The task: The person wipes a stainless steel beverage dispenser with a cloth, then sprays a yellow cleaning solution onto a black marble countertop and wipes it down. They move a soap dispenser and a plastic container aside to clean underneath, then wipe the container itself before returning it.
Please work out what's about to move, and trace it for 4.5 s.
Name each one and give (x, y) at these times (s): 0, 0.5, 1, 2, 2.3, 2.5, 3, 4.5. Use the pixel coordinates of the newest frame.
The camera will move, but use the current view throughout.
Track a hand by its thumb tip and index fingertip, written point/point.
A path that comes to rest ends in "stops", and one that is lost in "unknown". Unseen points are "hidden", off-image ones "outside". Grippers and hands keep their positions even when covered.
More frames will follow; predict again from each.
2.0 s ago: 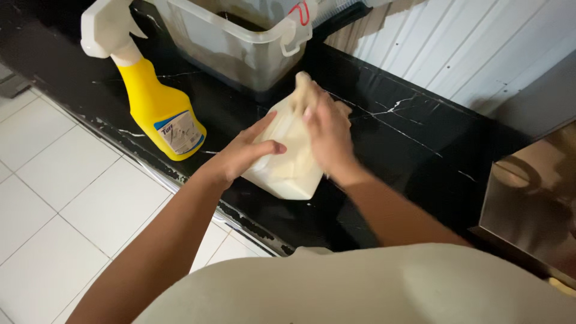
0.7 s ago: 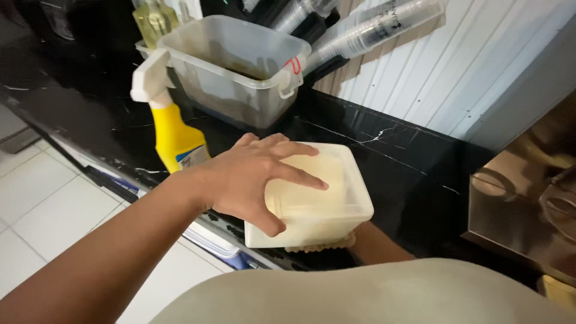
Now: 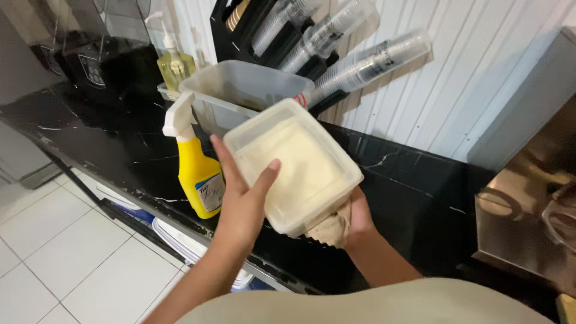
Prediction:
translucent lidded container with pale yellow contents: (292, 167) (297, 106) hidden hidden hidden hidden hidden hidden
beige cleaning cloth: (331, 225) (357, 137) (337, 142) (343, 190) (343, 199) (344, 202) (360, 201) (400, 222)
yellow spray bottle: (196, 169) (196, 169) (196, 169) (196, 169) (177, 164) (189, 165) (223, 225) (238, 200)
left hand: (270, 162)/(215, 140) (360, 172)/(257, 129) outside (163, 137)/(127, 97) (193, 138)/(179, 111) (224, 143)/(214, 125) (270, 188)/(255, 196) (287, 174)/(279, 174)
right hand: (351, 175)/(321, 161) (348, 133)/(322, 128) (345, 121)/(329, 118) (355, 166)/(344, 170) (354, 175)/(346, 180) (357, 180)/(351, 185) (370, 178)/(368, 187) (413, 203)/(411, 212)

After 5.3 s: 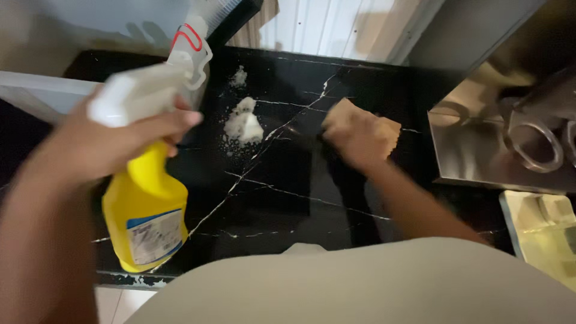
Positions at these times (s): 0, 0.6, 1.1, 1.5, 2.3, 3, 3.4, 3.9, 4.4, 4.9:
beige cleaning cloth: (364, 129) (302, 121) (262, 153) (281, 127) (264, 119) (286, 165) (301, 70) (264, 67) (286, 73) (262, 203)
yellow spray bottle: (146, 189) (52, 178) (82, 167) stops
left hand: (195, 121)/(182, 113) (67, 144)/(48, 137) (230, 167)/(208, 141) (266, 173)/(245, 149) (254, 169)/(214, 151) (251, 165)/(219, 148) (253, 166)/(222, 150) (255, 164)/(225, 147) (248, 163)/(216, 147) (230, 190)/(206, 176)
right hand: (333, 135)/(353, 109) (285, 138)/(279, 112) (254, 186)/(242, 160) (260, 154)/(256, 132) (258, 147)/(243, 131) (285, 157)/(278, 138) (281, 97)/(277, 82) (249, 94)/(262, 100) (272, 92)/(266, 75) (263, 213)/(256, 183)

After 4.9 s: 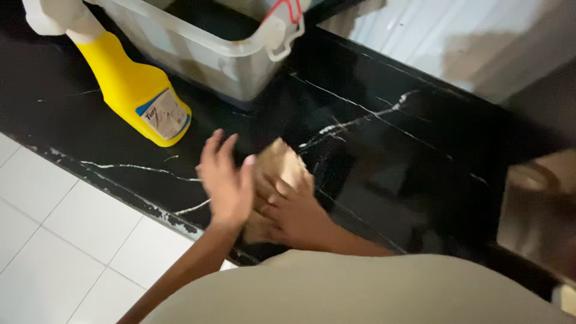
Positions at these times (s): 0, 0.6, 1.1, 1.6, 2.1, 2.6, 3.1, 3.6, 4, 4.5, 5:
beige cleaning cloth: (277, 184) (271, 194) (267, 214) (255, 161) (320, 290) (262, 239) (420, 205) (398, 139) (342, 196) (377, 258) (456, 317)
left hand: (252, 160)/(234, 138) (229, 221)/(213, 195) (200, 228)/(185, 201) (163, 235)/(143, 214) (216, 228)/(202, 201) (239, 210)/(224, 186) (282, 184)/(267, 156) (294, 175)/(274, 142) (294, 175)/(275, 142) (289, 214)/(284, 180) (298, 232)/(298, 201)
right hand: (274, 194)/(278, 163) (259, 233)/(259, 203) (278, 179)/(284, 153) (246, 183)/(248, 158) (292, 260)/(293, 228) (252, 233)/(255, 201) (340, 177)/(358, 150) (374, 135)/(391, 108) (324, 201)/(341, 171) (323, 235)/(352, 208) (426, 285)/(461, 277)

